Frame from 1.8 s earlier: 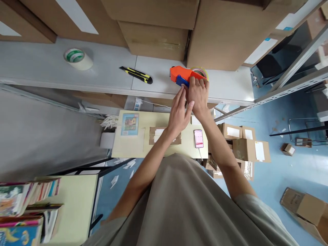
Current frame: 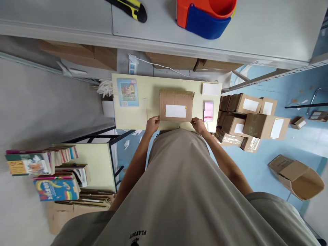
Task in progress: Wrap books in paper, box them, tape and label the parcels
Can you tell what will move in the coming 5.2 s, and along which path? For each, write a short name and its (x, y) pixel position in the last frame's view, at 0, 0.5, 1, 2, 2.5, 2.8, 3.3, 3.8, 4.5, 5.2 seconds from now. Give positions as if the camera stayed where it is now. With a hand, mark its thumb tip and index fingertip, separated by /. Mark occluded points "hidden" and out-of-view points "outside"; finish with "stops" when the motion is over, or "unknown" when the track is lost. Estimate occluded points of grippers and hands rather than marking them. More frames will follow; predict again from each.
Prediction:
light blue picture book: (128, 92) (128, 92) (128, 92) (128, 92) (129, 93) (119, 90) (131, 97) (172, 101) (179, 108) (175, 112)
left hand: (159, 121)/(163, 117) (162, 103)/(158, 98) unknown

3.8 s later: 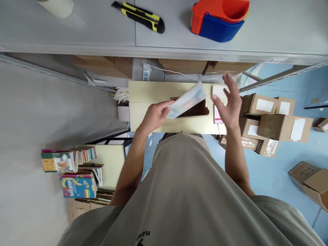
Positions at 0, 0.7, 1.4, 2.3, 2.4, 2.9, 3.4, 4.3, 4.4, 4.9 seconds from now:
light blue picture book: (187, 100) (191, 107) (187, 112) (187, 108) stops
left hand: (174, 108)/(176, 103) (177, 106)/(185, 102) (179, 112)/(183, 112) (175, 114)/(176, 106) (177, 115)/(177, 107) (174, 112)/(169, 96) (174, 112)/(174, 108) (173, 107)/(172, 108) (173, 107)/(172, 108) (184, 81)/(185, 80)
right hand: (208, 96)/(214, 78) (199, 102)/(194, 102) (193, 110)/(191, 112) (201, 114)/(199, 106) (200, 114)/(197, 107) (203, 112)/(205, 100) (202, 111)/(200, 109) (201, 108)/(201, 111) (201, 107)/(200, 111) (211, 76)/(213, 65)

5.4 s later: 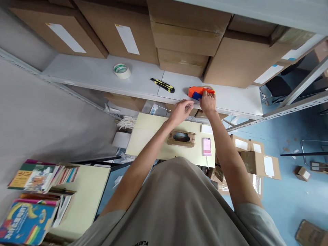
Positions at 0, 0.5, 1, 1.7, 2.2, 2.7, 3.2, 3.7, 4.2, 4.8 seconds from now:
small brown cardboard box: (181, 138) (181, 138) (181, 138) (181, 138) (170, 134) (175, 135) (178, 136) (174, 134) (177, 134) (181, 138)
orange and blue tape dispenser: (201, 93) (187, 120) (177, 130) (166, 139) (170, 136) (172, 132) (175, 131) (175, 131) (172, 135) (193, 139)
left hand: (192, 107)/(194, 105) (181, 127)/(179, 128) (172, 136)/(171, 133) (158, 129)/(161, 132) (167, 134)/(167, 136) (166, 133)/(166, 136) (170, 135)/(170, 136) (171, 138)/(169, 128) (174, 137)/(176, 134) (173, 141)/(176, 134)
right hand: (199, 98)/(201, 93) (184, 124)/(187, 125) (173, 134)/(179, 135) (164, 144)/(172, 142) (163, 138)/(176, 139) (167, 132)/(179, 132) (169, 132)/(181, 133) (170, 134)/(181, 132) (166, 136)/(178, 137) (189, 139)/(197, 140)

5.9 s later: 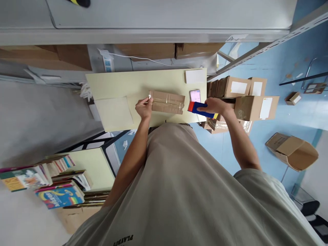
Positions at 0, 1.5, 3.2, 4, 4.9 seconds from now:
small brown cardboard box: (167, 103) (148, 123) (162, 97) (161, 98) (159, 98)
orange and blue tape dispenser: (202, 109) outside outside stops
left hand: (150, 98)/(150, 98) (153, 46)/outside (145, 105)/(144, 100) (179, 90)/(179, 81) (186, 80)/(186, 79)
right hand: (198, 110)/(206, 111) outside (176, 103)/(178, 97) (202, 87)/(200, 87) (200, 79)/(199, 79)

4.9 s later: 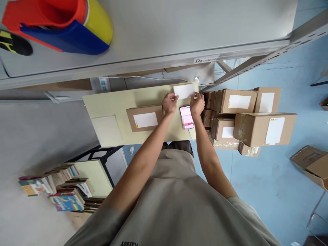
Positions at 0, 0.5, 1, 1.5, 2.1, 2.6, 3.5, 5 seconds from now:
white shipping label with yellow corner: (184, 91) (184, 90) (200, 86) (210, 102) (145, 136) (101, 145) (59, 158) (82, 153)
left hand: (177, 96)/(176, 95) (186, 96)/(190, 96) (197, 101)/(195, 87) (196, 105)/(196, 96) (136, 159)/(136, 156) (90, 170)/(95, 167) (65, 168)/(65, 167) (48, 126)/(62, 120)
right hand: (193, 94)/(193, 93) (191, 85)/(191, 88) (207, 84)/(206, 88) (216, 106)/(211, 109) (154, 127)/(166, 132) (107, 138)/(125, 138) (58, 168)/(68, 162) (86, 157)/(89, 159)

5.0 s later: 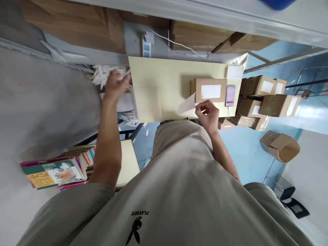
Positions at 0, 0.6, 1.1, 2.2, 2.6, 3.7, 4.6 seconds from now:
white shipping label with yellow corner: (187, 105) (209, 97) (218, 98) (209, 90) (209, 90) (205, 90) (205, 89)
left hand: (135, 75)/(126, 76) (203, 96)/(195, 101) (213, 95)/(205, 99) (198, 92)/(197, 92) (200, 92)/(198, 93) (200, 88)/(197, 88) (210, 103)/(202, 87)
right hand: (196, 107)/(197, 110) (200, 109)/(199, 110) (227, 98)/(223, 101) (218, 88)/(217, 93) (217, 88)/(216, 93) (214, 86)/(209, 87) (206, 95)/(204, 85)

